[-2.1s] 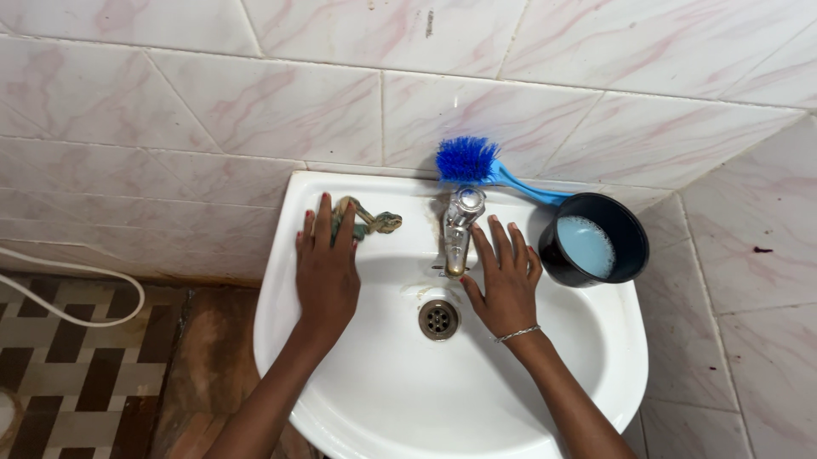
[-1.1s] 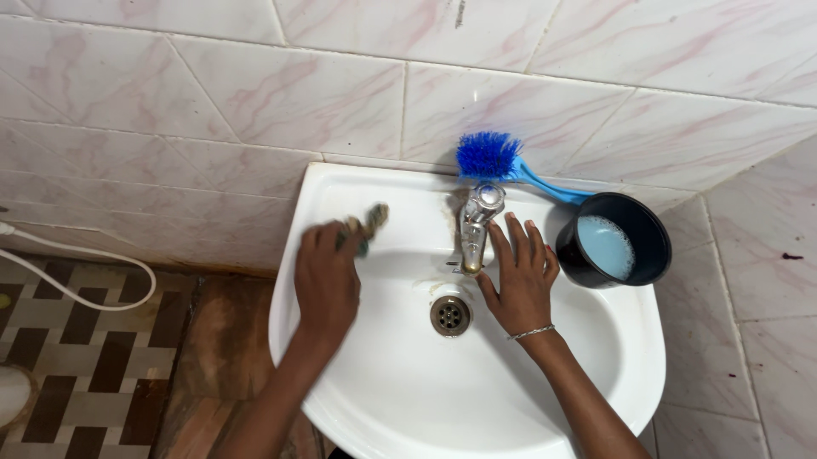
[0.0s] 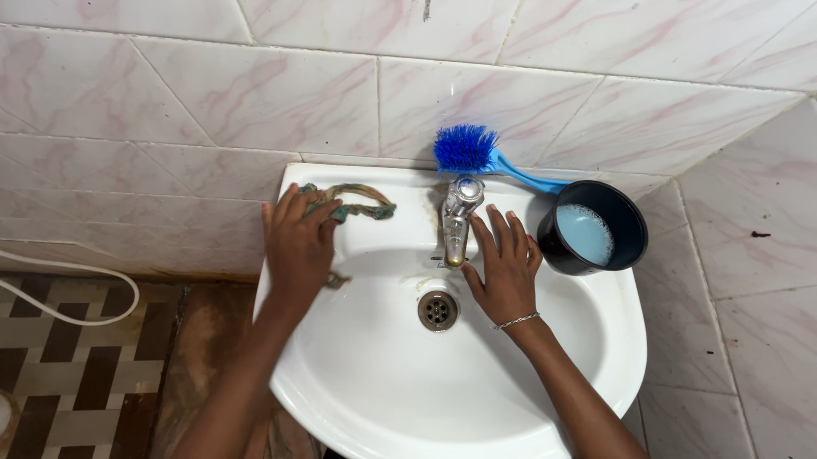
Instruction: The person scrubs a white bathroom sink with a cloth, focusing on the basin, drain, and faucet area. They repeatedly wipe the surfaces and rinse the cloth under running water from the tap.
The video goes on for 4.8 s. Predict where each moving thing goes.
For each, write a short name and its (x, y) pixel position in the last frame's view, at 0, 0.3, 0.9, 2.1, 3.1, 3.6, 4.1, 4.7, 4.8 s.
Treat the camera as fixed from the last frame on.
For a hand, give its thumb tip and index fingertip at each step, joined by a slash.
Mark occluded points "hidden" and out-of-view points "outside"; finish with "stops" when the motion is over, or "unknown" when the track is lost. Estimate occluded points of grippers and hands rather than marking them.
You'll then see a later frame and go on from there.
green and brown cloth: (342, 205) (403, 208) (354, 220) (384, 205) (341, 222) (410, 208) (376, 245) (395, 239) (357, 244)
left hand: (338, 218)/(341, 202) (399, 226)/(410, 209) (332, 247)/(348, 222) (374, 212)/(376, 188) (320, 234)/(332, 211) (411, 213)/(425, 191) (352, 265)/(371, 248) (373, 252)/(386, 227) (333, 252)/(344, 223)

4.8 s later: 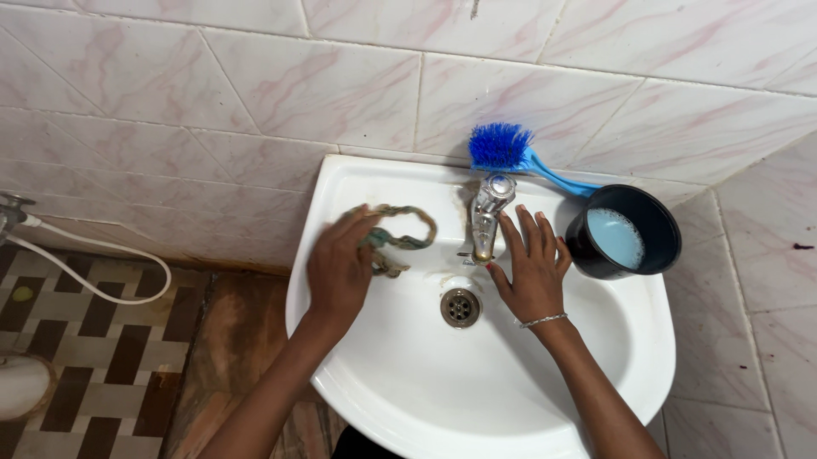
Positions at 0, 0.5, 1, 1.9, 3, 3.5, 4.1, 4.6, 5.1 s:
green and brown cloth: (387, 236) (380, 208) (449, 209) (370, 194) (447, 234) (469, 232) (553, 251) (529, 219) (526, 217)
left hand: (363, 243)/(375, 216) (368, 200)/(375, 178) (438, 228)/(454, 199) (395, 220)/(391, 198) (437, 206)/(458, 200) (439, 207)/(467, 197) (529, 257)/(547, 224) (431, 228)/(423, 191) (437, 236)/(424, 194)
right hand: (493, 268)/(504, 215) (493, 268)/(505, 216) (494, 269)/(506, 216) (492, 270)/(504, 217) (495, 267)/(504, 234) (468, 276)/(488, 259) (541, 260)/(554, 242) (514, 236)/(567, 201) (524, 257)/(543, 222)

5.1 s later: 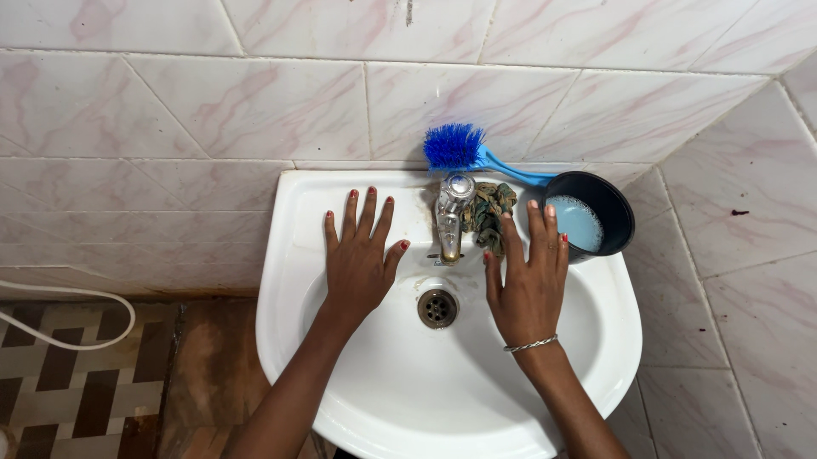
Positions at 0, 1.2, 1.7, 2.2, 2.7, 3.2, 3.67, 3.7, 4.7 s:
green and brown cloth: (490, 213) (484, 235) (478, 283) (372, 362) (428, 355) (468, 310) (408, 313) (391, 319) (480, 349)
left hand: (406, 240)/(389, 200) (406, 242)/(390, 201) (399, 249)/(369, 197) (388, 251)/(367, 199) (384, 252)/(369, 202) stops
right hand: (492, 252)/(506, 216) (484, 249)/(476, 227) (512, 307)/(495, 297) (398, 397)/(396, 388) (435, 374)/(410, 336) (473, 327)/(468, 291) (412, 346)/(407, 316) (405, 351)/(396, 321) (494, 376)/(484, 351)

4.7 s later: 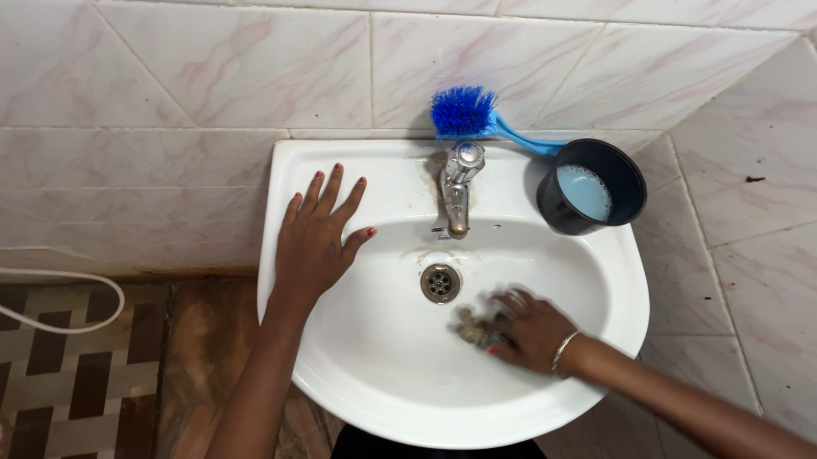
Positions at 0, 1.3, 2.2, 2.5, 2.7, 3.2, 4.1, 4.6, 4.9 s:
green and brown cloth: (480, 326) (365, 290) (431, 312) (341, 310) (406, 268) (368, 292) (385, 301) (411, 313) (497, 310)
right hand: (495, 353)/(484, 328) (373, 326)/(359, 295) (435, 359)/(417, 331) (341, 340)/(322, 301) (390, 308)/(395, 268) (360, 330)/(359, 283) (387, 336)/(378, 304) (422, 354)/(409, 320) (503, 351)/(492, 323)

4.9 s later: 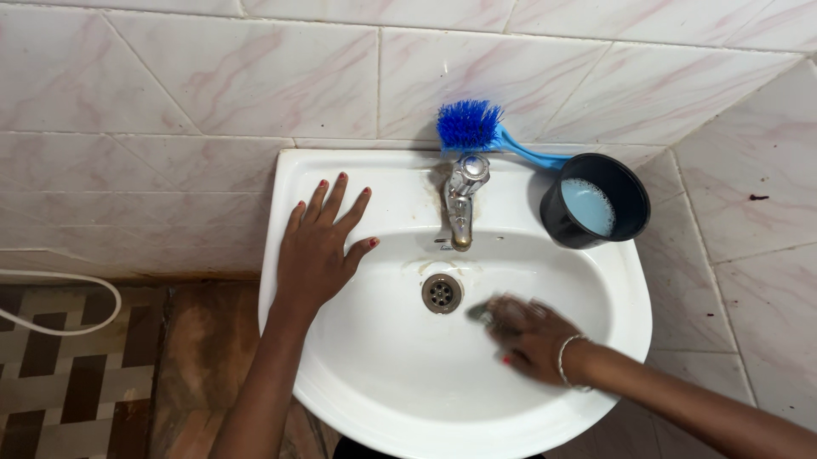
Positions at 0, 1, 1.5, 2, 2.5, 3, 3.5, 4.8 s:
green and brown cloth: (498, 316) (488, 325) (486, 323) (489, 331) (499, 361) (481, 366) (445, 366) (383, 323)
right hand: (504, 358)/(493, 329) (490, 370)/(504, 335) (478, 359)/(471, 314) (476, 358)/(474, 318) (490, 389)/(476, 349) (476, 387)/(467, 363) (452, 386)/(436, 358) (388, 345)/(376, 302)

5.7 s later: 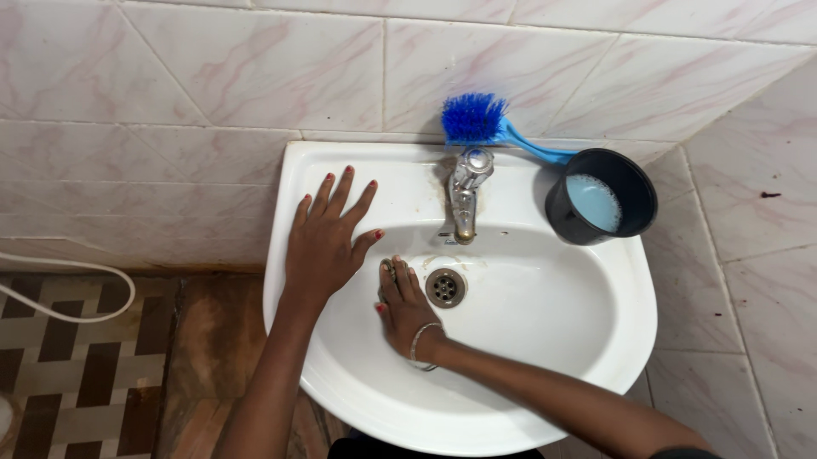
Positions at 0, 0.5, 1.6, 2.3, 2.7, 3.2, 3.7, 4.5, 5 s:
green and brown cloth: (389, 280) (452, 347) (564, 378) (618, 299) (626, 247) (604, 339) (443, 340) (426, 335) (540, 309)
right hand: (382, 304)/(388, 263) (447, 367)/(440, 334) (549, 393)/(540, 383) (608, 322)/(606, 298) (610, 252)/(610, 225) (592, 356)/(585, 322) (430, 361)/(429, 336) (420, 363)/(417, 347) (537, 342)/(526, 316)

